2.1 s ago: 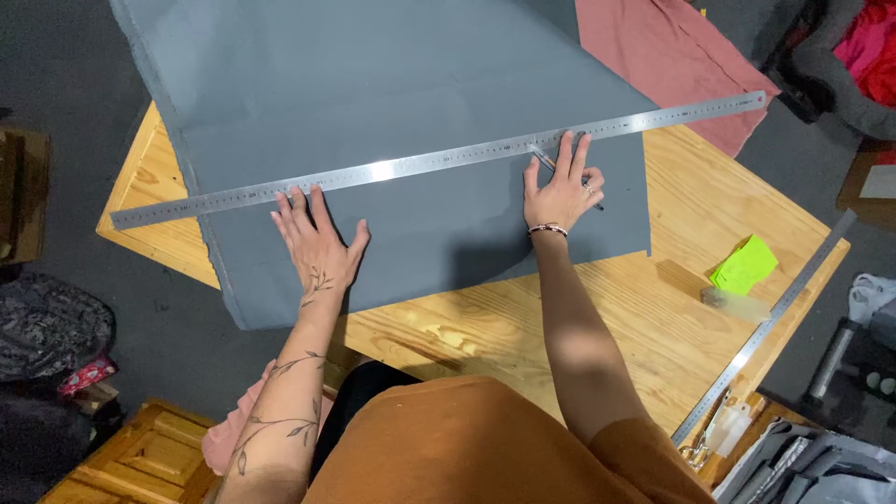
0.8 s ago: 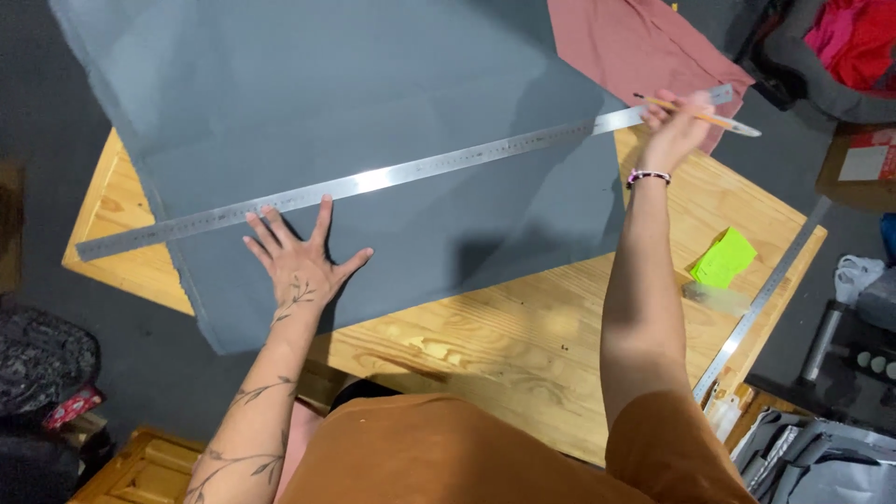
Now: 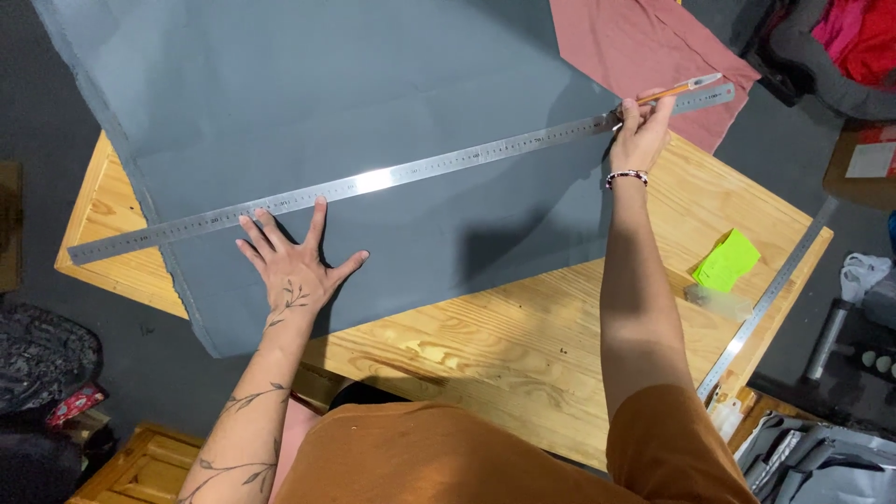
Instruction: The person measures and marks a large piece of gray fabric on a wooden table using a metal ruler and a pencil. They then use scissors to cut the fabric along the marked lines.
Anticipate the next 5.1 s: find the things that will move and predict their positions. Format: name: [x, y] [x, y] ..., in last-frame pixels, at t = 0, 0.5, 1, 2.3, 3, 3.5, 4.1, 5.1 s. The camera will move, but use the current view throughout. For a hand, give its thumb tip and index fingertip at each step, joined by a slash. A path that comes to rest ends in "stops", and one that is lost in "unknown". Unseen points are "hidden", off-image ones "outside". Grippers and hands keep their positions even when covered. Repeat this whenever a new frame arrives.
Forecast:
long metal ruler: [414, 171] [421, 167] [417, 169] [435, 166] [427, 168] [427, 168] [427, 168] [443, 205]
large gray fabric: [353, 147] [353, 147] [353, 147] [353, 147] [352, 147] [366, 174] [385, 221] [373, 210]
orange pen with clear cap: [672, 91] [601, 107] [411, 153] [381, 171] [624, 239] [634, 245] [639, 279] [477, 232]
left hand: [368, 257]/[320, 198] [367, 256]/[320, 197] [368, 259]/[318, 200] [364, 263]/[318, 204] [243, 305]/[188, 310] [253, 356]/[238, 362] [301, 417]/[280, 416] [306, 406]/[288, 410]
right hand: [633, 98]/[642, 99] [584, 104]/[593, 109] [396, 161]/[409, 162] [348, 161]/[347, 158] [606, 227]/[640, 217] [615, 244]/[628, 246] [629, 293]/[662, 287] [447, 233]/[468, 193]

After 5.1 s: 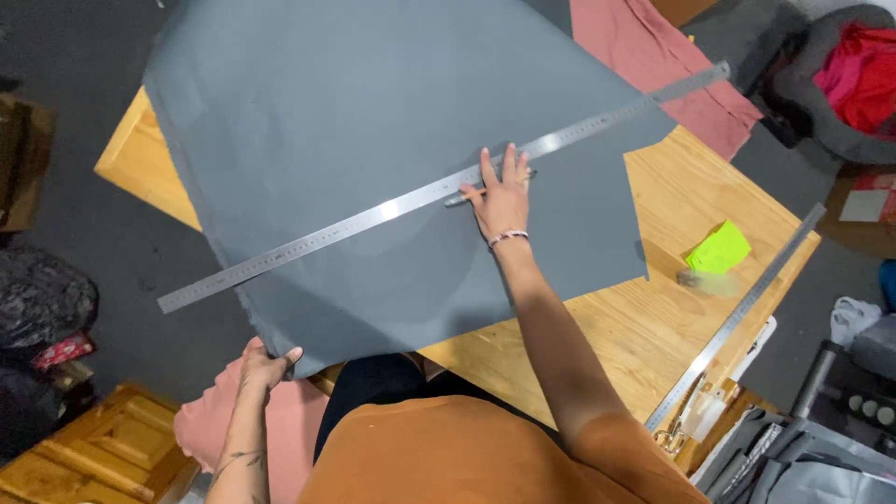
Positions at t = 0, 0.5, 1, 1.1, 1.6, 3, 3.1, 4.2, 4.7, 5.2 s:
long metal ruler: [455, 182] [437, 152] [452, 148] [450, 148] [440, 155] [455, 150] [456, 151] [462, 146] [511, 131] [516, 128]
large gray fabric: [392, 168] [387, 166] [396, 140] stops
orange pen with clear cap: [489, 189] [486, 164] [488, 162] [489, 161] [555, 145] stops
left hand: [302, 350]/[284, 354] [300, 355]/[278, 350] [369, 205]/[334, 179] [369, 202]/[336, 173] [371, 205]/[339, 172] [370, 209]/[340, 178] [370, 209]/[340, 178] [376, 208]/[346, 175] [362, 200]/[322, 177] [357, 202]/[319, 176]
right hand: [461, 187]/[485, 151] [456, 154]/[484, 130] [460, 151]/[480, 128] [460, 150]/[481, 127] [536, 129]/[551, 108] [541, 130]/[553, 109] [541, 130]/[552, 109] [537, 127]/[557, 100] [536, 129]/[551, 109] [538, 131]/[552, 109]

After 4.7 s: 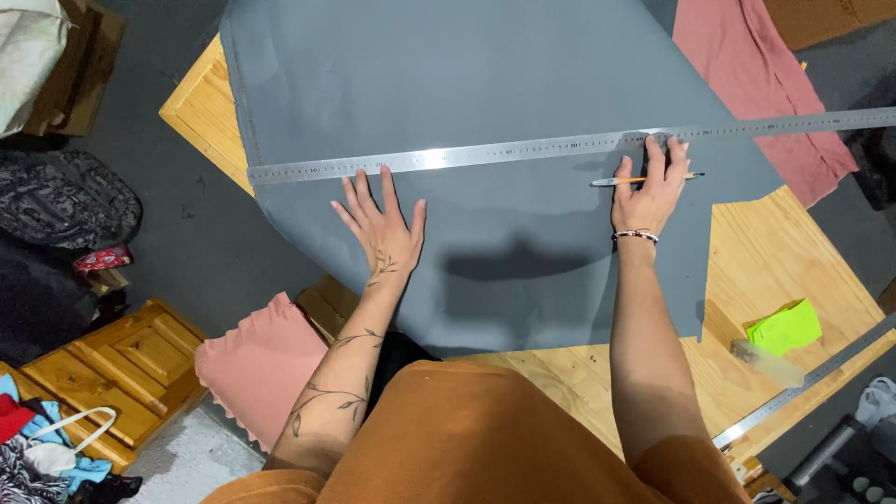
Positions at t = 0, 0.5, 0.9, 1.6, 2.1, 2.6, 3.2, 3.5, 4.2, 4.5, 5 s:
orange pen with clear cap: [645, 179] [645, 178] [644, 180] [646, 178] [645, 180] [647, 179] [645, 178] [648, 179] [652, 178] [689, 170] [677, 128]
left hand: [421, 198]/[385, 167] [416, 199]/[383, 166] [400, 198]/[368, 167] [401, 200]/[374, 167] [401, 198]/[375, 167] [402, 197]/[375, 167] [404, 198]/[382, 163] [428, 211]/[398, 163] stops
right hand: [624, 157]/[648, 140] [625, 159]/[648, 139] [627, 158]/[648, 140] [630, 159]/[653, 140] [626, 159]/[650, 142] [628, 157]/[651, 143] [627, 157]/[650, 143] [628, 157]/[653, 141] [632, 157]/[655, 142] [703, 133]/[685, 123] [639, 123]/[641, 124]

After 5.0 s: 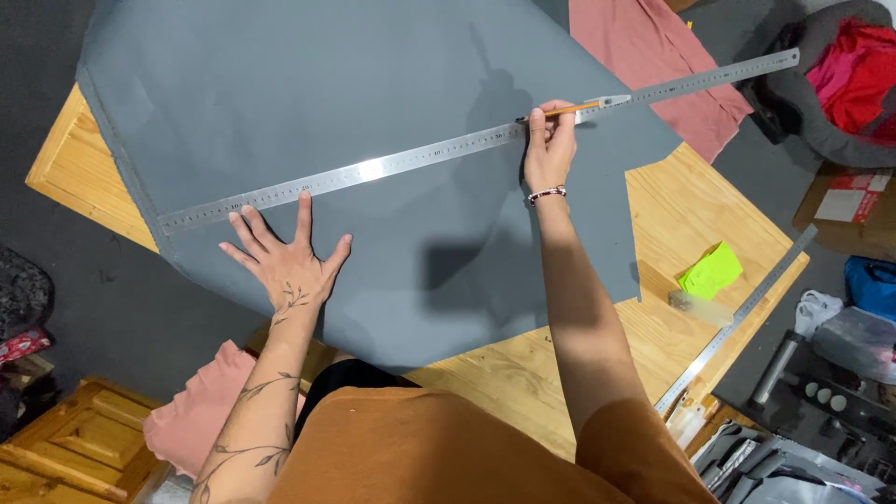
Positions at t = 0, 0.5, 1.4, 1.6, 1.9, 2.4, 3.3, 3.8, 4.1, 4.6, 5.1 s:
orange pen with clear cap: [574, 108] [654, 95] [564, 90] [562, 90] [558, 92] [561, 95] [641, 80] [629, 78] [628, 80] [624, 85] [523, 104]
right hand: [539, 109]/[542, 109] [617, 108]/[609, 113] [531, 105]/[534, 102] [526, 103]/[534, 101] [526, 103]/[532, 104] [528, 104]/[534, 105] [602, 84]/[612, 87] [594, 89]/[601, 89] [595, 91]/[601, 90] [594, 92]/[598, 92] [494, 116]/[499, 115]

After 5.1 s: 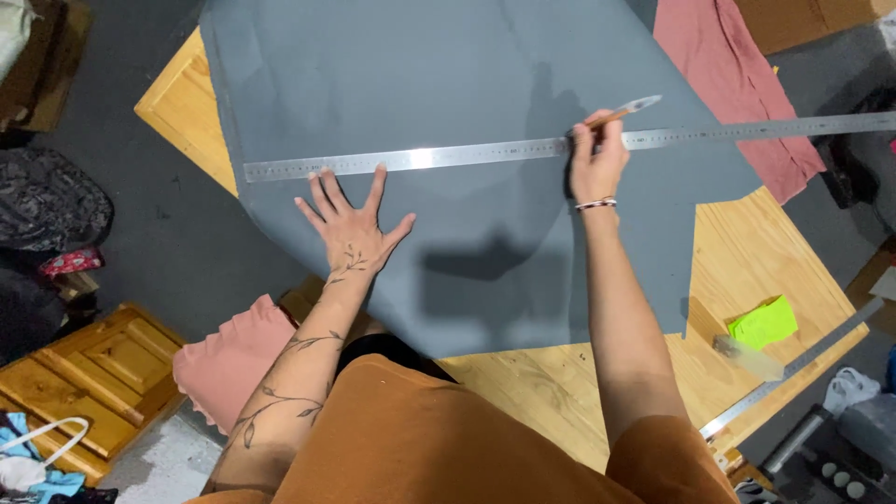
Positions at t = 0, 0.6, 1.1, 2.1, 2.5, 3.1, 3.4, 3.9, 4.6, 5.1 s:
long metal ruler: [580, 144] [561, 147] [550, 148] [583, 142] [600, 140] [604, 143] [608, 142] [610, 141] [606, 143] [602, 143]
orange pen with clear cap: [613, 116] [377, 143] [270, 147] [754, 119] [732, 107] [726, 108] [735, 107] [761, 120] [749, 117] [732, 111]
left hand: [415, 212]/[381, 163] [408, 217]/[375, 177] [386, 211]/[339, 165] [417, 215]/[383, 162] stops
right hand: [581, 123]/[586, 124] [345, 156]/[351, 149] [248, 165]/[248, 159] [713, 116]/[712, 124] [691, 110]/[693, 114] [687, 113]/[690, 115] [695, 118]/[697, 116] [719, 119]/[719, 118] [712, 115]/[709, 118] [691, 115]/[694, 117]

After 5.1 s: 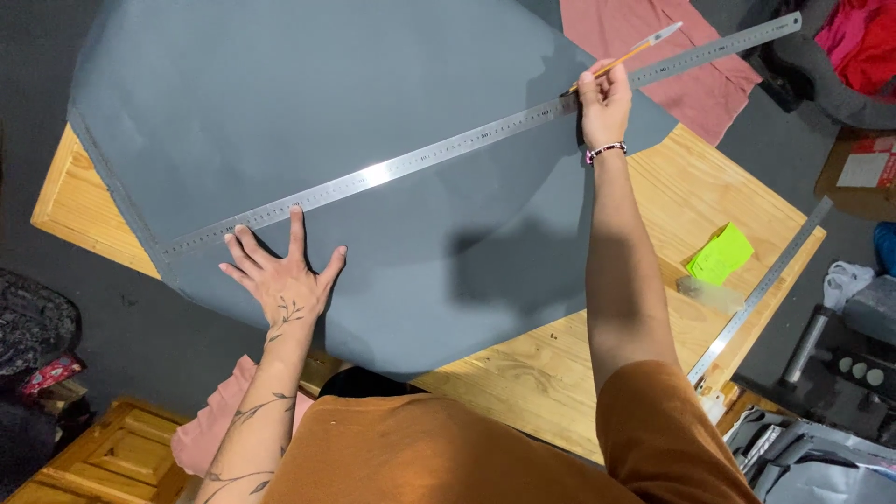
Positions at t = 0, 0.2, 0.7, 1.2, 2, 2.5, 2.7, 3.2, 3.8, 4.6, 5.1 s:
long metal ruler: [496, 129] [491, 132] [482, 133] [488, 135] [474, 134] [475, 143] [475, 143] [475, 143] [471, 178] [431, 109] [401, 106]
large gray fabric: [367, 164] [367, 164] [367, 164] [367, 164] [367, 164] [381, 170] [379, 167] [390, 180] [395, 185] [378, 159] [378, 159]
orange pen with clear cap: [622, 59] [600, 66] [622, 90] [517, 189] [515, 192] [512, 195] [511, 194] [517, 222] [482, 217] [452, 146] [465, 135]
left hand: [345, 248]/[293, 207] [344, 249]/[295, 208] [335, 246]/[287, 211] [331, 254]/[290, 221] [306, 239]/[260, 206] [162, 244]/[131, 244] [187, 252]/[177, 270] [198, 296]/[191, 313] [199, 303]/[197, 313] [225, 251]/[157, 231] [234, 232]/[163, 210]
right hand: [585, 73]/[589, 74] [561, 78]/[569, 81] [596, 100]/[583, 111] [522, 161]/[518, 139] [518, 167]/[508, 139] [520, 170]/[507, 142] [521, 172]/[507, 143] [521, 195]/[511, 168] [471, 192]/[477, 164] [427, 127]/[441, 96] [447, 117]/[464, 90]

